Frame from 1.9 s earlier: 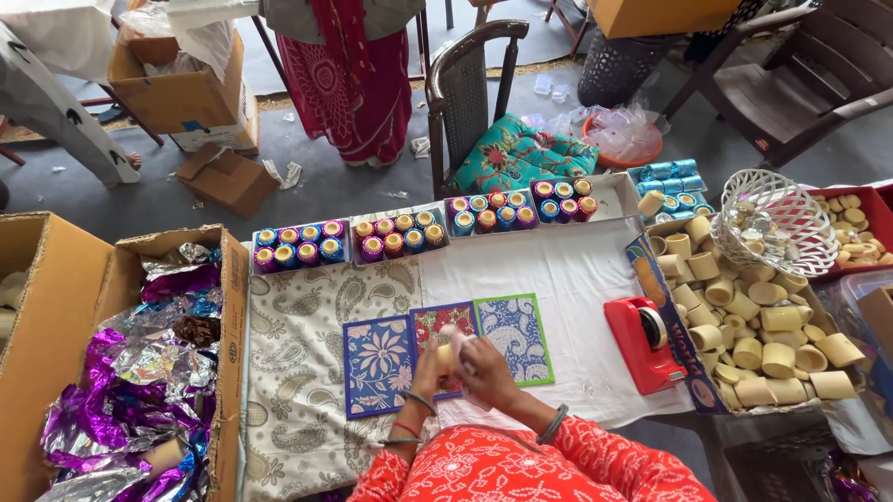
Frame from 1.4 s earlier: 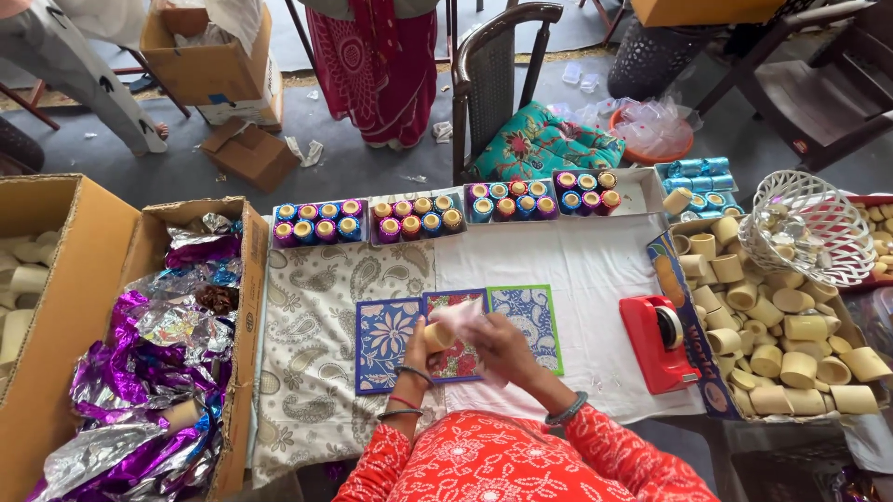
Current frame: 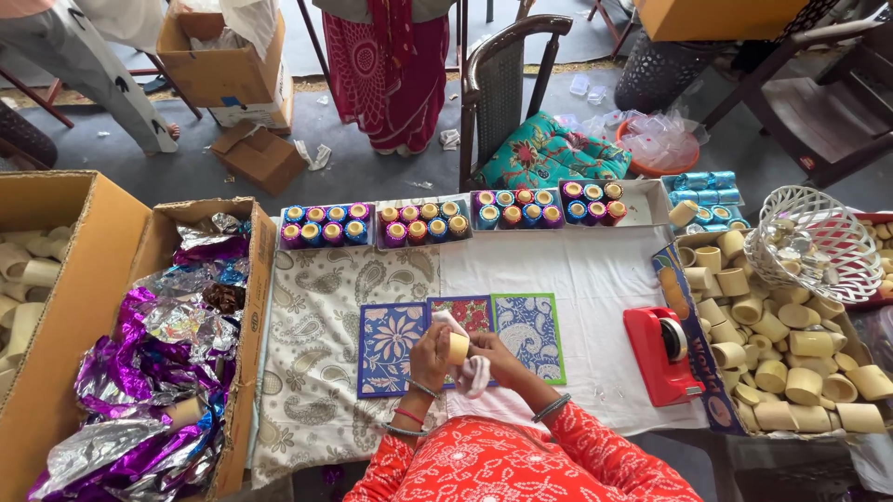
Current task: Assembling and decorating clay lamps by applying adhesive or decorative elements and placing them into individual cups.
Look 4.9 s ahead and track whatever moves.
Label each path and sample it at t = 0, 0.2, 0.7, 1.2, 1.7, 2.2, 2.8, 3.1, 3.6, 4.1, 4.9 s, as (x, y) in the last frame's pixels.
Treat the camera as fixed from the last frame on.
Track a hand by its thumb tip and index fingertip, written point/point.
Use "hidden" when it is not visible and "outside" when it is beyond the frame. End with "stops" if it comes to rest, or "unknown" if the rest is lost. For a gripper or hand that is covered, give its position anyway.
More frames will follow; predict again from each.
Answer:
cream cylindrical cup: (455, 349) (451, 349) (453, 350) (456, 350) (458, 350) (465, 346) (465, 348) (431, 326) (446, 331) (445, 340) (437, 341)
pale pink cloth: (472, 365) (459, 329) (460, 331) (464, 333) (469, 340) (483, 357) (485, 365) (490, 326) (471, 364) (467, 345) (478, 340)
left hand: (445, 329)/(447, 332) (443, 330)/(445, 335) (442, 329)/(453, 340) (447, 331)/(457, 339) (450, 336)/(456, 329) (457, 339)/(463, 327) (462, 351)/(463, 332) (415, 324)/(441, 324) (456, 343)/(444, 316) (433, 329)/(449, 332) (414, 321)/(437, 330)
right hand: (461, 344)/(452, 344) (465, 345)/(461, 333) (468, 345)/(463, 332) (474, 344)/(467, 332) (475, 344)/(468, 333) (479, 345)/(473, 337) (476, 342)/(469, 344) (499, 311)/(491, 313) (461, 338)/(459, 331) (459, 361)/(458, 346) (475, 327)/(477, 325)

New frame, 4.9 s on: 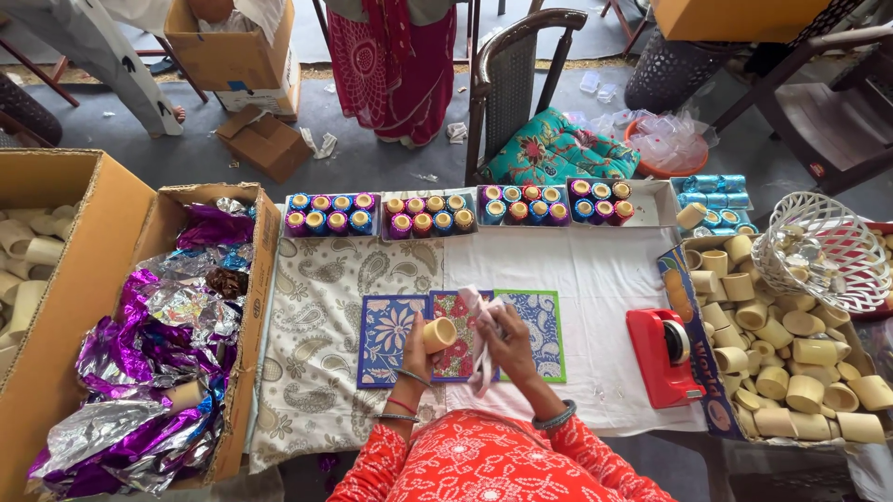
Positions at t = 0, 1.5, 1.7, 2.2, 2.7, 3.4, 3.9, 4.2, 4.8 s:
cream cylindrical cup: (438, 335) (452, 322) (464, 332) (463, 327) (461, 328) (458, 328) (468, 327) (456, 319) (459, 331)
pale pink cloth: (480, 335) (473, 342) (479, 362) (480, 372) (478, 363) (489, 371) (471, 359) (475, 348) (476, 358)
left hand: (416, 313)/(439, 324) (469, 332)/(449, 309) (478, 348)/(464, 319) (477, 341)/(458, 311) (462, 338)/(453, 311) (459, 343)/(457, 311) (481, 342)/(467, 315) (465, 326)/(458, 312) (458, 325)/(470, 326)
right hand: (478, 322)/(479, 320) (476, 327)/(473, 320) (484, 314)/(467, 318) (481, 322)/(471, 334) (460, 348)/(456, 330) (468, 346)/(460, 334) (492, 318)/(475, 314) (477, 323)/(473, 310) (478, 320)/(469, 316)

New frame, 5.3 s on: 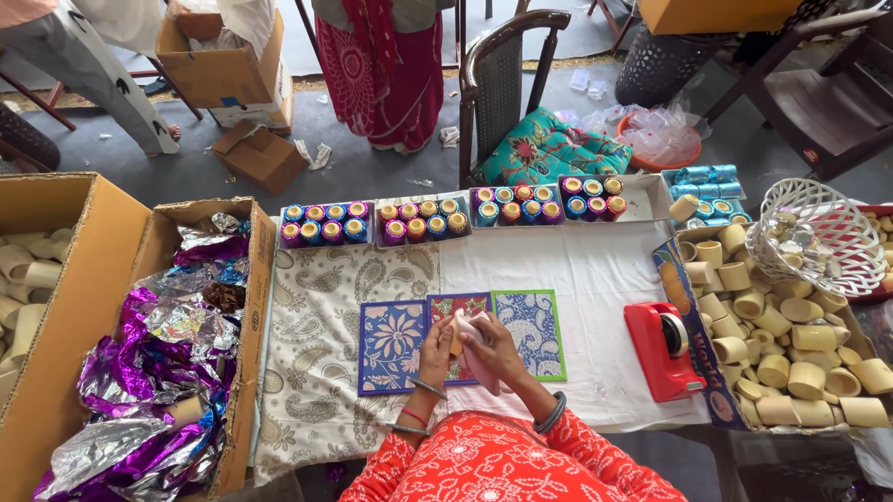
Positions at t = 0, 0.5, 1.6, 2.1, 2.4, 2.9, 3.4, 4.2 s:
cream cylindrical cup: (455, 339) (460, 330) (461, 344) (441, 337) (445, 343) (434, 328) (450, 349) (460, 341)
pale pink cloth: (473, 349) (471, 364) (478, 377) (499, 367) (462, 343) (470, 362) (458, 318) (456, 322)
left hand: (448, 327)/(453, 317) (444, 327)/(457, 324) (448, 338)/(453, 322) (421, 326)/(440, 338) (431, 330)/(449, 343) (421, 327)/(428, 313) (450, 328)/(460, 326) (439, 324)/(465, 337)
right hand: (461, 335)/(466, 329) (468, 341)/(476, 338) (475, 341)/(471, 333) (490, 329)/(496, 317) (453, 361)/(458, 346) (483, 331)/(474, 332) (457, 330)/(447, 324) (473, 317)/(455, 324)

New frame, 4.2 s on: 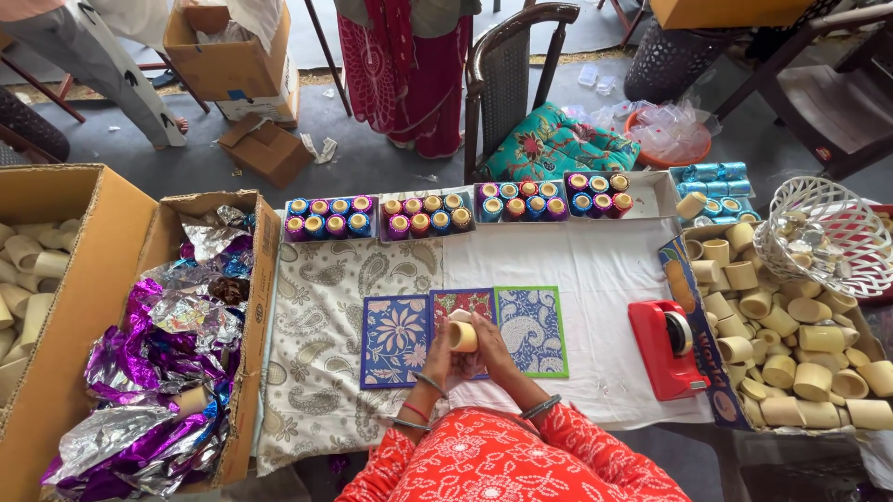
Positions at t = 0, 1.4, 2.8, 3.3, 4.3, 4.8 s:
cream cylindrical cup: (462, 337) (456, 345) (473, 323) (477, 308) stops
pale pink cloth: (459, 318) (468, 340) (553, 377) (555, 368) (582, 343) (582, 343)
left hand: (441, 320)/(467, 333) (470, 357)/(461, 329) (485, 328)/(466, 311) (468, 358)/(449, 330) (450, 389)/(449, 379) unknown
right hand: (475, 314)/(458, 320) (464, 356)/(473, 348) (567, 337)/(561, 343) (561, 354)/(566, 322) (624, 361)/(635, 350) (850, 361)/(858, 352)

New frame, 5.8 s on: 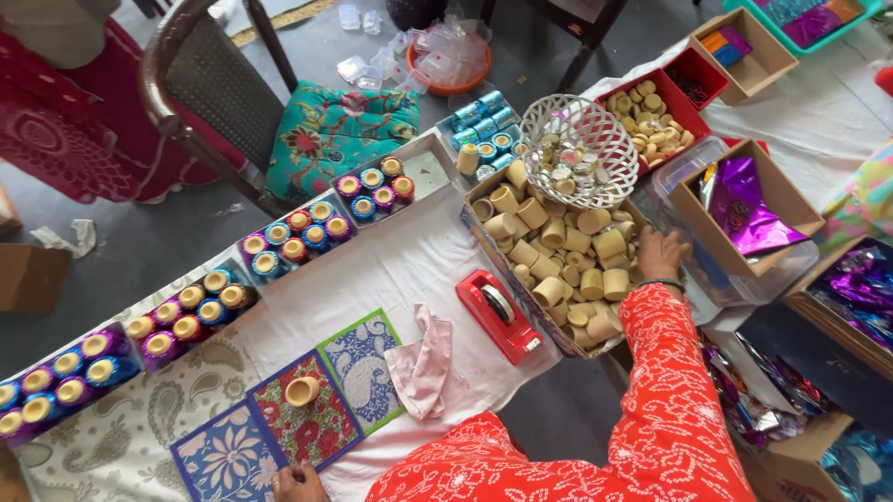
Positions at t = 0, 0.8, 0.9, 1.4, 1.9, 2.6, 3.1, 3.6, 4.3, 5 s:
pale pink cloth: (421, 365) (421, 365) (421, 365) (421, 365) (420, 347) (314, 426) (322, 425) (315, 413) (289, 408) (330, 412)
small round cream lid: hidden (568, 236) (512, 252) (299, 424) (291, 408) (294, 390) stops
left hand: (303, 458)/(300, 473) (289, 441)/(287, 452) (294, 430)/(293, 434) (280, 422)/(295, 402) (267, 409)/(289, 385) (278, 394)/(295, 368) (296, 395)/(307, 369) (285, 386)/(309, 382) (306, 387)/(327, 386) (311, 396)/(303, 386)
right hand: (647, 241)/(650, 233) (558, 241)/(571, 229) (500, 260)/(508, 249) (318, 404)/(313, 375) (420, 358)/(417, 347) (303, 405)/(301, 393) (312, 403)/(310, 394) (312, 398)/(304, 387) (307, 403)/(291, 395) (318, 384)/(306, 373)

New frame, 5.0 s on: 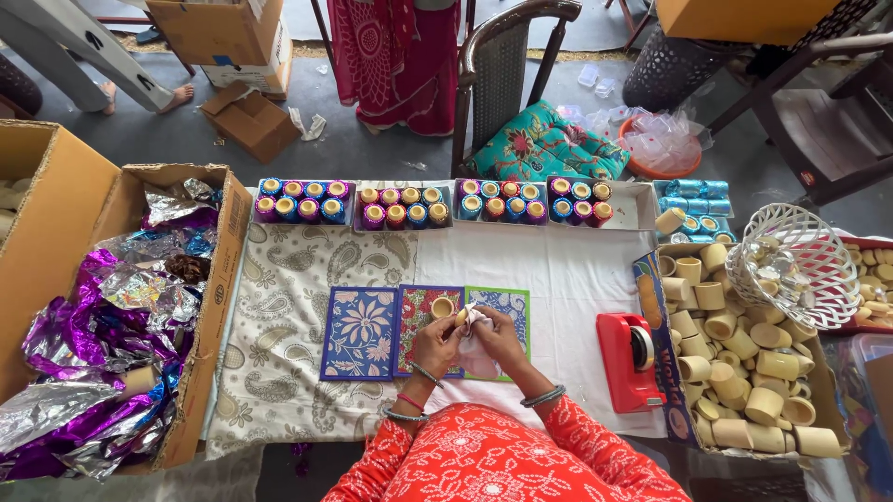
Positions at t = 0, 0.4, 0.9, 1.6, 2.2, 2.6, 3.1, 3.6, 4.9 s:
pale pink cloth: (476, 349) (468, 322) (469, 328) (457, 340) (473, 336) (471, 354) (471, 351) (469, 345) (475, 331)
left hand: (465, 328)/(461, 317) (463, 326)/(468, 315) (460, 323)/(468, 312) (440, 311)/(458, 314) (446, 316)/(459, 312) (464, 326)/(462, 315) (461, 328)/(462, 319) (461, 329)/(456, 321) (464, 335)/(465, 327)
right hand: (472, 323)/(467, 310) (474, 321)/(468, 306) (472, 324)/(469, 311) (457, 334)/(457, 317) (472, 315)/(471, 305) (466, 326)/(464, 317) (470, 326)/(467, 313) stops

